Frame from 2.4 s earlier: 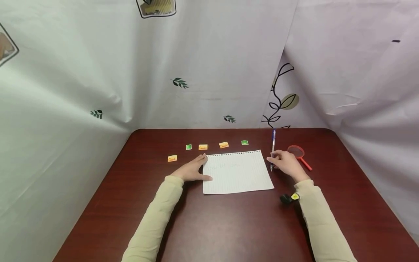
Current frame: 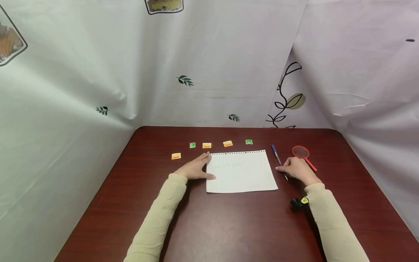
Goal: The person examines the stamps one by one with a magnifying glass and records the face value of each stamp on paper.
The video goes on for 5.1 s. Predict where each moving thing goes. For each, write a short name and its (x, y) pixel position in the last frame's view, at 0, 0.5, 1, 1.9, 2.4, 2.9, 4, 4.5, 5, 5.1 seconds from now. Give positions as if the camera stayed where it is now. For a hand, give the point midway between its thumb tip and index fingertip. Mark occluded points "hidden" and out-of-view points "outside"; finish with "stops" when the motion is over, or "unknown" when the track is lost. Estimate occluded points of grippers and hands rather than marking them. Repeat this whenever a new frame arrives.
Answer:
red magnifying glass: (304, 156) (304, 156) (304, 156) (304, 157) (304, 157) (303, 156) (267, 132) (247, 133) (237, 140) (236, 142)

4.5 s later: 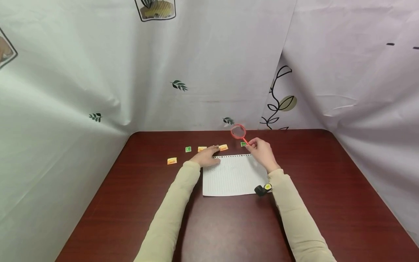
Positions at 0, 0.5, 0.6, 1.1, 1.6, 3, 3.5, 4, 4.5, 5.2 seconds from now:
red magnifying glass: (242, 135) (232, 142) (231, 144) (230, 150) (230, 149) (231, 149) (237, 145) (270, 141) (292, 150) (295, 155)
right hand: (246, 146) (237, 153) (236, 155) (234, 159) (234, 159) (234, 158) (241, 154) (275, 151) (298, 161) (301, 167)

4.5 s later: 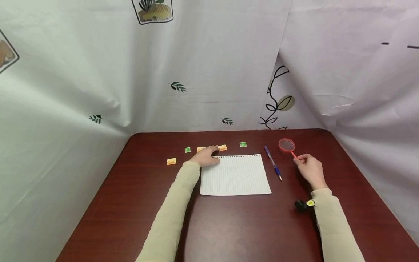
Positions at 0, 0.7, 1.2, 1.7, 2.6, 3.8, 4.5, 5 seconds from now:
left hand: (216, 155) (217, 156) (218, 157) (217, 159) (217, 163) (212, 178) stops
right hand: (296, 160) (299, 166) (298, 167) (298, 166) (287, 165) (276, 171) (272, 173) (275, 168)

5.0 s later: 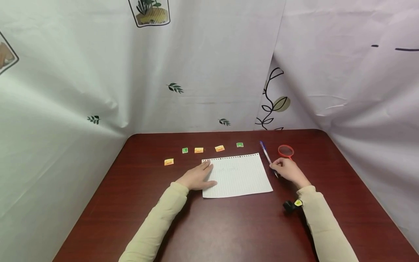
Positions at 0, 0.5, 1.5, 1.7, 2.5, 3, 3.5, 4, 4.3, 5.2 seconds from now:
blue ballpoint pen: (269, 159) (271, 149) (260, 153) (258, 153) (256, 155) (258, 155) stops
right hand: (271, 168) (269, 158) (251, 158) stops

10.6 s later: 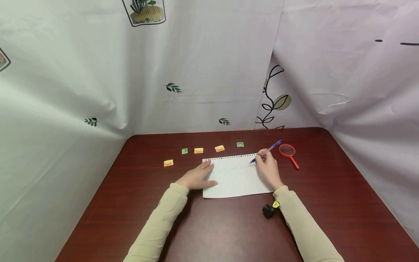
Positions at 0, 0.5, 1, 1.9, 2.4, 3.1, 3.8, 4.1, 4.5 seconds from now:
blue ballpoint pen: (266, 151) (268, 153) (273, 151) (270, 156) (269, 159) stops
right hand: (257, 156) (261, 156) (270, 152) (268, 163) stops

